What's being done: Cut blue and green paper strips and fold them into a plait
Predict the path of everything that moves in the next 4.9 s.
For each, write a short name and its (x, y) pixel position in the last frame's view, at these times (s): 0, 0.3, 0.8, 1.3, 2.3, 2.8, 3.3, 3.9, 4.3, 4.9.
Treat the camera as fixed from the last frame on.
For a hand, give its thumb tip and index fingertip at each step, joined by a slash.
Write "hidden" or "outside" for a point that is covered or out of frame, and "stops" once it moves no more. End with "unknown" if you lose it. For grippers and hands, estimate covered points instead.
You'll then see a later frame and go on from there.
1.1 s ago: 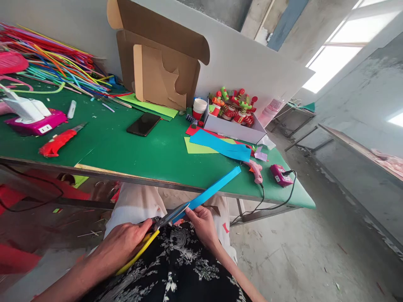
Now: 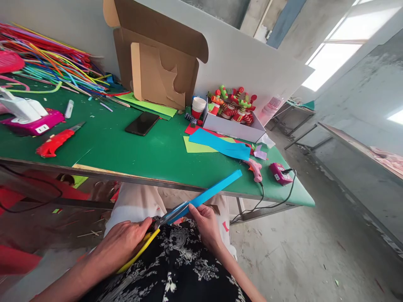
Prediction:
left hand: (145, 233)/(147, 235) (147, 233)/(148, 234) (149, 232)/(149, 233) (150, 234)/(151, 233) (148, 234)/(151, 233) (147, 232)/(149, 234) (150, 230)/(150, 231) (150, 230)/(152, 229) (151, 232)/(153, 231) (154, 233)/(153, 234)
right hand: (189, 203)/(183, 211) (189, 203)/(184, 212) (189, 204)/(183, 212) (187, 206)/(182, 214) (194, 201)/(190, 207) stops

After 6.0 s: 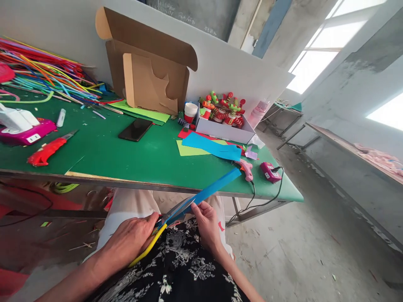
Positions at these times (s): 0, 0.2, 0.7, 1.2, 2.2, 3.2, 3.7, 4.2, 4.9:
narrow blue paper strip: (203, 195) (210, 197) (215, 201) (214, 200) (216, 202) (214, 203) (211, 203) stops
left hand: (155, 229)/(157, 226) (160, 228)/(163, 226) (165, 230)/(168, 227) (164, 232)/(164, 229) (160, 228)/(163, 229) (165, 229)/(166, 229) (163, 231)/(162, 231) (164, 229)/(167, 228) (161, 229)/(165, 229)
right hand: (191, 202)/(186, 207) (197, 204)/(192, 208) (203, 207)/(196, 210) (201, 209)/(195, 211) (208, 202)/(203, 206) (207, 206)/(199, 210) (208, 204)/(204, 207) (204, 206)/(199, 206) (203, 208)/(199, 210)

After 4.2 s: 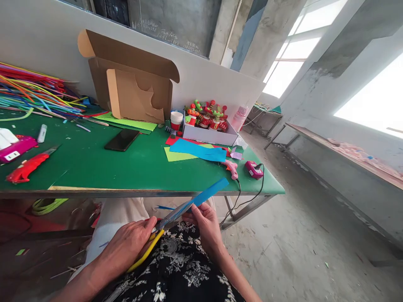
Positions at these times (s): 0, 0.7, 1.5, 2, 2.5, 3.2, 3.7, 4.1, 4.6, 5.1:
narrow blue paper strip: (196, 201) (196, 201) (193, 204) (194, 203) (194, 203) (188, 206) (188, 207) (188, 207) (187, 209) (182, 211)
right hand: (190, 203)/(186, 205) (189, 204)/(187, 208) (192, 201)/(188, 203) (189, 203)/(186, 209) (190, 204)/(187, 211) (190, 203)/(190, 208) (189, 203)/(190, 211) (189, 203)/(190, 210) (196, 200)/(194, 205) (189, 205)/(187, 209)

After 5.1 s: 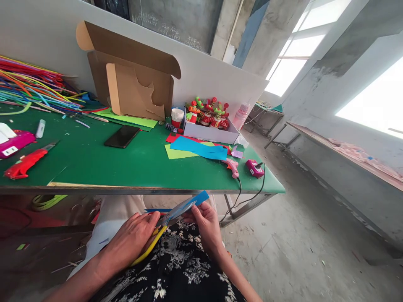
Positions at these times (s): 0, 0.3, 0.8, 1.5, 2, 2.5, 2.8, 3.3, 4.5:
left hand: (158, 226)/(160, 226) (156, 225)/(160, 228) (154, 226)/(159, 228) (157, 226)/(157, 230) (155, 226)/(159, 229) (152, 227)/(158, 231) (152, 227)/(157, 230) (155, 225)/(159, 228) (149, 228)/(157, 227)

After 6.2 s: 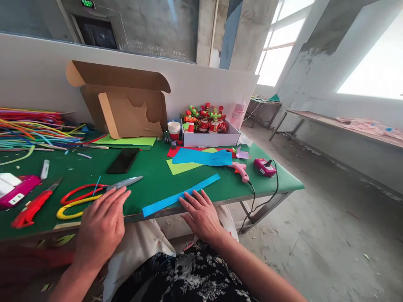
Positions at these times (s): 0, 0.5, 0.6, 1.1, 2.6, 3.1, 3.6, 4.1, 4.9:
scissors with red and yellow handles: (101, 193) (101, 193) (101, 193) (101, 193) hidden hidden (172, 234) (175, 238) (177, 237)
narrow blue paper strip: (181, 195) (183, 190) (184, 190) (181, 192) (182, 228) (185, 225) (191, 217) (186, 228) (177, 227)
left hand: (124, 208)/(135, 190) (165, 215)/(173, 196) (157, 218)/(167, 198) (136, 222)/(149, 204) unknown
right hand: (180, 215)/(176, 199) (181, 207)/(178, 191) (188, 204)/(186, 189) (211, 191)/(212, 181) (199, 182)/(193, 189) (197, 190)/(197, 201) (205, 201)/(211, 205) (202, 209)/(201, 211) (201, 211)/(200, 214)

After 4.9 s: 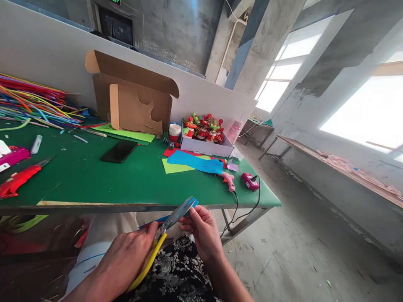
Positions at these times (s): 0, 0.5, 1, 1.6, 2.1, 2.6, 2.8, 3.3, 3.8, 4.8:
scissors with red and yellow handles: (161, 232) (162, 232) (162, 233) (163, 233) (146, 219) (121, 191) (110, 180) stops
narrow blue paper strip: (165, 219) (164, 221) (164, 220) (167, 218) (171, 220) (156, 200) (148, 201) (174, 201) (180, 195) (180, 195)
left hand: (145, 242)/(157, 233) (149, 243)/(158, 237) (149, 245)/(157, 239) (151, 247)/(160, 241) (137, 228)/(139, 226) unknown
right hand: (190, 207)/(187, 211) (190, 208)/(187, 211) (190, 208)/(186, 212) (188, 210)/(187, 214) (190, 206)/(189, 211) (193, 175)/(195, 183) (184, 174)/(186, 182) (208, 175)/(211, 182) (210, 181)/(214, 175) (203, 194)/(207, 183)

